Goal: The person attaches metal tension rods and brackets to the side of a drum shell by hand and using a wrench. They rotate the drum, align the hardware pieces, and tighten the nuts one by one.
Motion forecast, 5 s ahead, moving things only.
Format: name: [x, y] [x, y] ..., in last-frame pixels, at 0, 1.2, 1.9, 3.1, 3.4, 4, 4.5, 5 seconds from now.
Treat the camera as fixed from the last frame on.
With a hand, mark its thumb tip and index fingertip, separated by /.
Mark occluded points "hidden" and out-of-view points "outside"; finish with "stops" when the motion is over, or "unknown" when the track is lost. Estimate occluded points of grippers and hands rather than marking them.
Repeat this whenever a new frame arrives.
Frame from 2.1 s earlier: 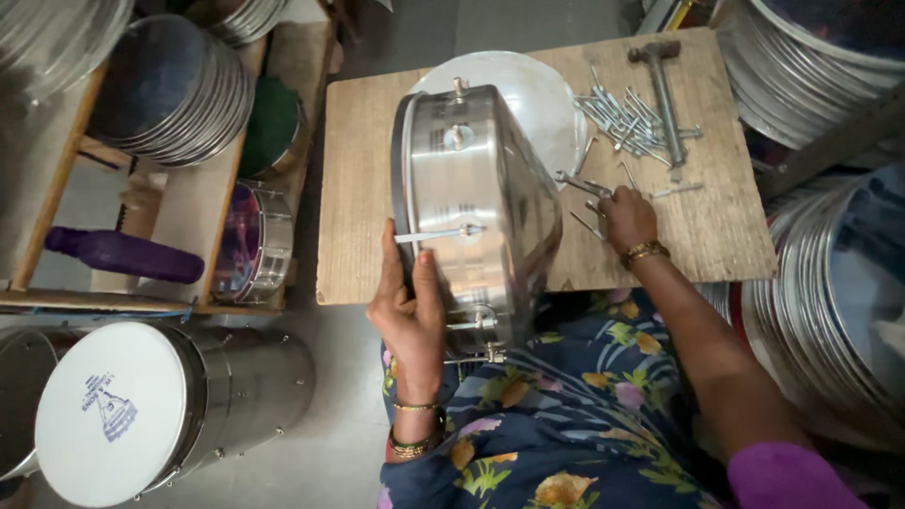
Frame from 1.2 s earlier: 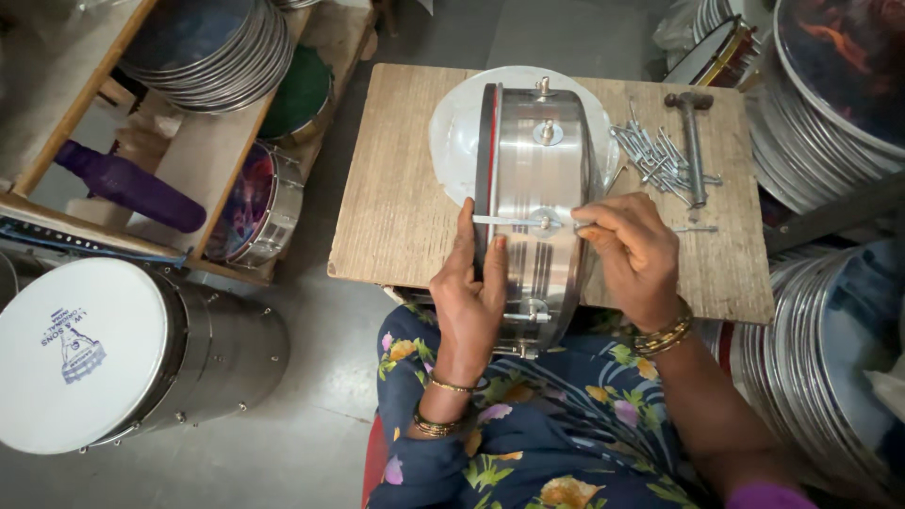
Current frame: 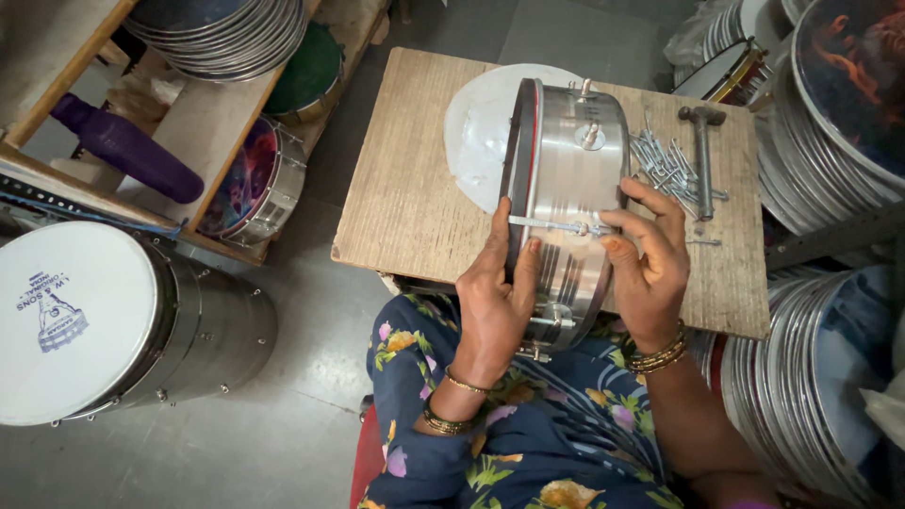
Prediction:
small metal nut: [601, 230] [593, 234] [590, 242] [588, 236] [589, 237] [593, 245] stops
right hand: [600, 234]/[606, 216] [598, 236]/[600, 228] [591, 243]/[599, 235] [590, 239]/[598, 232] [587, 246]/[597, 231] [589, 254]/[605, 238] [589, 245]/[596, 237] [590, 257]/[599, 237]

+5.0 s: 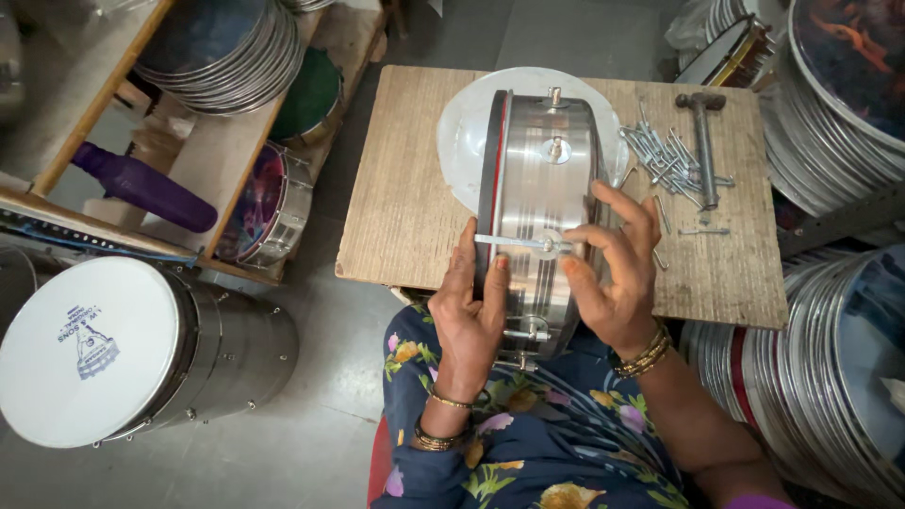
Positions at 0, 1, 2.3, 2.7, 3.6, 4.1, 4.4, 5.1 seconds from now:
right hand: [565, 257]/[573, 236] [562, 259]/[571, 238] [567, 249]/[616, 175] [566, 251]/[578, 226] [559, 255]/[565, 242] [555, 257]/[563, 245] [554, 265]/[568, 244] [547, 259]/[554, 243]

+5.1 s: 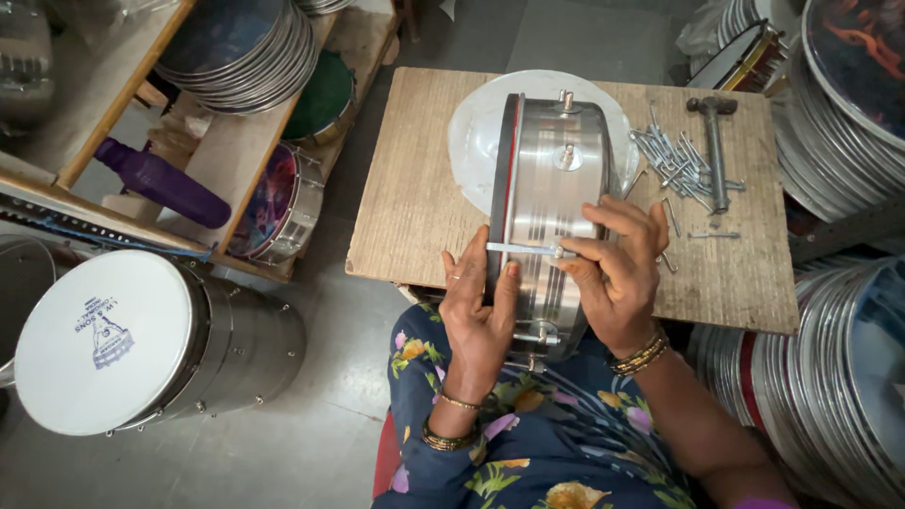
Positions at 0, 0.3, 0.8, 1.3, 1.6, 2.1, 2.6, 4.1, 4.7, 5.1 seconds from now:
steel drum shell: [552, 226] [551, 227] [550, 228] [552, 228] [553, 229] [553, 231] [551, 233] [554, 205] stops
hooked metal tension rod: [525, 249] [525, 248] [525, 248] [525, 248] [526, 248] [527, 248] [526, 246] [535, 173] stops
left hand: [512, 268]/[483, 230] [512, 267]/[483, 228] [513, 267]/[483, 228] [512, 267]/[485, 228] [512, 267]/[485, 229] [512, 266]/[485, 227] [510, 264]/[486, 226] [522, 287]/[483, 238] stops
right hand: [558, 259]/[564, 243] [557, 254]/[568, 245] [558, 254]/[569, 244] [559, 254]/[571, 247] [564, 263]/[570, 249] [565, 262]/[572, 250] [564, 252]/[570, 246] [555, 271]/[565, 263] stops

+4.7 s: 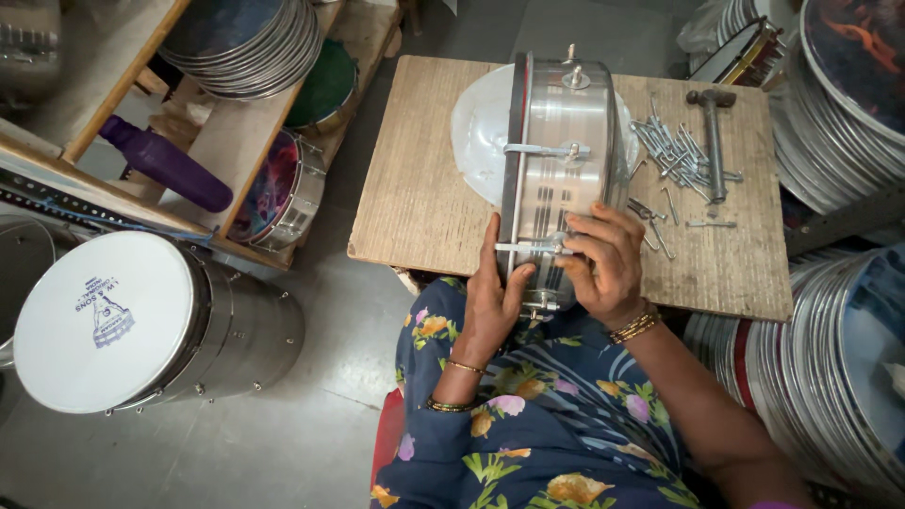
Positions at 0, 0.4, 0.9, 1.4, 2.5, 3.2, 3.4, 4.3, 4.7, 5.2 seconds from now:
steel drum shell: [561, 184] [562, 182] [556, 211] [559, 235] [534, 269] [546, 245] [539, 219] [540, 191] stops
hooked metal tension rod: [544, 150] [545, 149] [529, 229] [524, 303] [488, 401] [511, 370] [515, 344] [501, 315] [502, 315] hidden
hooked metal tension rod: hidden hidden hidden hidden hidden hidden hidden [636, 232] [695, 169] [507, 217]
left hand: [528, 264]/[489, 215] [528, 264]/[496, 217] [486, 171]/[469, 135] [530, 199]/[514, 161] [479, 329]/[462, 281] [510, 288]/[492, 247] [486, 274]/[465, 241] [485, 230]/[464, 208] [486, 226]/[477, 202] [499, 227]/[479, 199]
right hand: [557, 255]/[570, 241] [558, 249]/[571, 241] [555, 324]/[553, 314] [649, 281]/[638, 273] [586, 235]/[560, 233] [584, 247]/[574, 241] [632, 258]/[629, 253] [658, 234]/[660, 227] [750, 145]/[752, 128] [496, 190]/[484, 166]

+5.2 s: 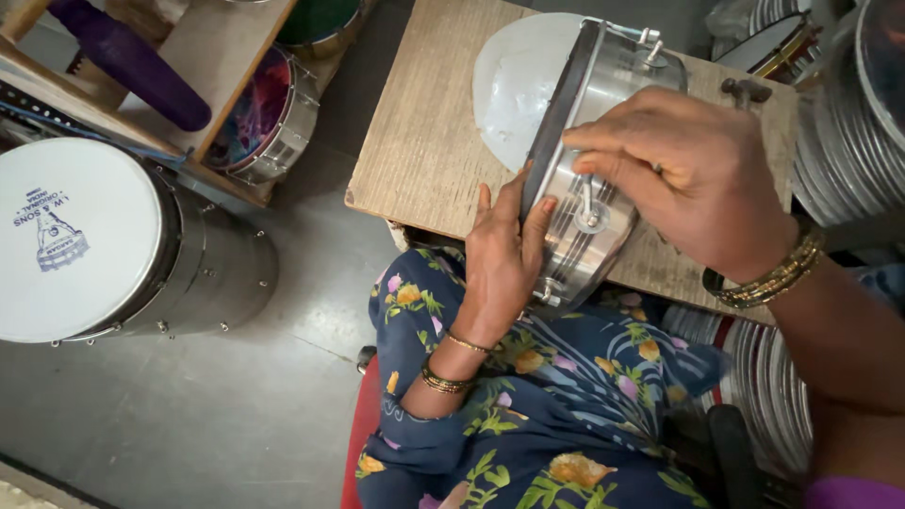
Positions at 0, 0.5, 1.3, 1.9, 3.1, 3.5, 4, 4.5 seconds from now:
steel drum shell: [597, 163] [595, 166] [587, 163] [604, 166] [623, 173] [641, 164] [632, 177] [630, 180]
hooked metal tension rod: [587, 194] [561, 206] [554, 206] [551, 203] [582, 192] [604, 192] [599, 191] [606, 197]
left hand: [549, 202]/[530, 167] [553, 207]/[529, 175] [551, 217]/[517, 168] [550, 211]/[517, 169] [572, 193]/[554, 145] [592, 196]/[575, 141] [590, 195]/[565, 144] [590, 202]/[564, 150]
right hand: [580, 161]/[572, 131] [531, 177]/[521, 157] [591, 201]/[573, 169] [591, 228]/[606, 216] [726, 220]/[732, 208] [704, 245]/[705, 239] [664, 217]/[667, 222] [703, 205]/[704, 190]

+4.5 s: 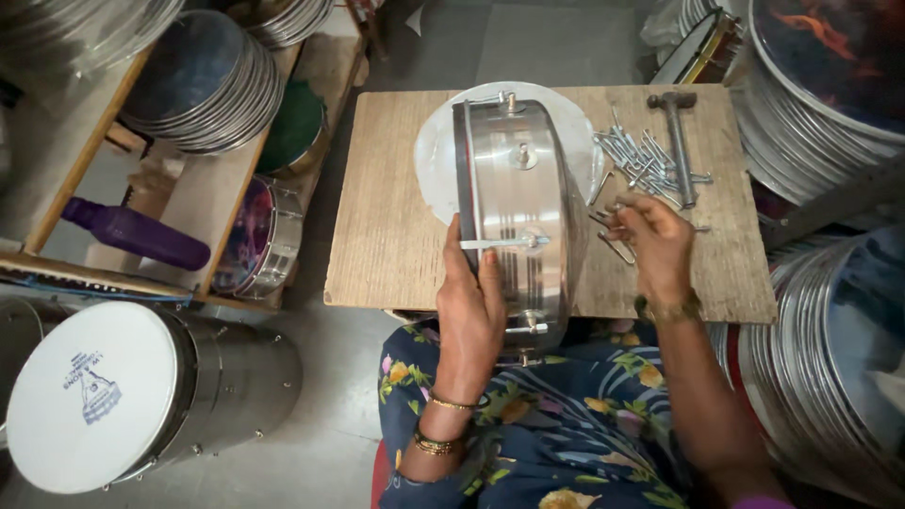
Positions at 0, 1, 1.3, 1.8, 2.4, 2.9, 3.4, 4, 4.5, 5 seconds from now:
hooked metal tension rod: [499, 243] [504, 245] [504, 247] [504, 248] [506, 251] [507, 253] [504, 252] [503, 256] stops
small metal nut: [617, 206] [561, 240] [561, 242] [563, 242] [557, 247] [557, 249] [556, 248] [554, 253] stops
left hand: [486, 251]/[452, 212] [493, 259]/[454, 218] [496, 260]/[456, 220] [496, 260]/[455, 219] [495, 263]/[458, 221] [496, 266]/[460, 226] [495, 265]/[457, 226] [494, 269]/[455, 229] [496, 272]/[460, 232] [496, 272]/[462, 231]
right hand: [626, 214]/[622, 200] [566, 244]/[565, 228] [563, 241]/[563, 230] [566, 239]/[568, 231] [552, 252]/[563, 233] [561, 250]/[563, 237] [562, 250]/[563, 242] [554, 254]/[558, 244] [545, 268]/[559, 247] [557, 261]/[561, 246]

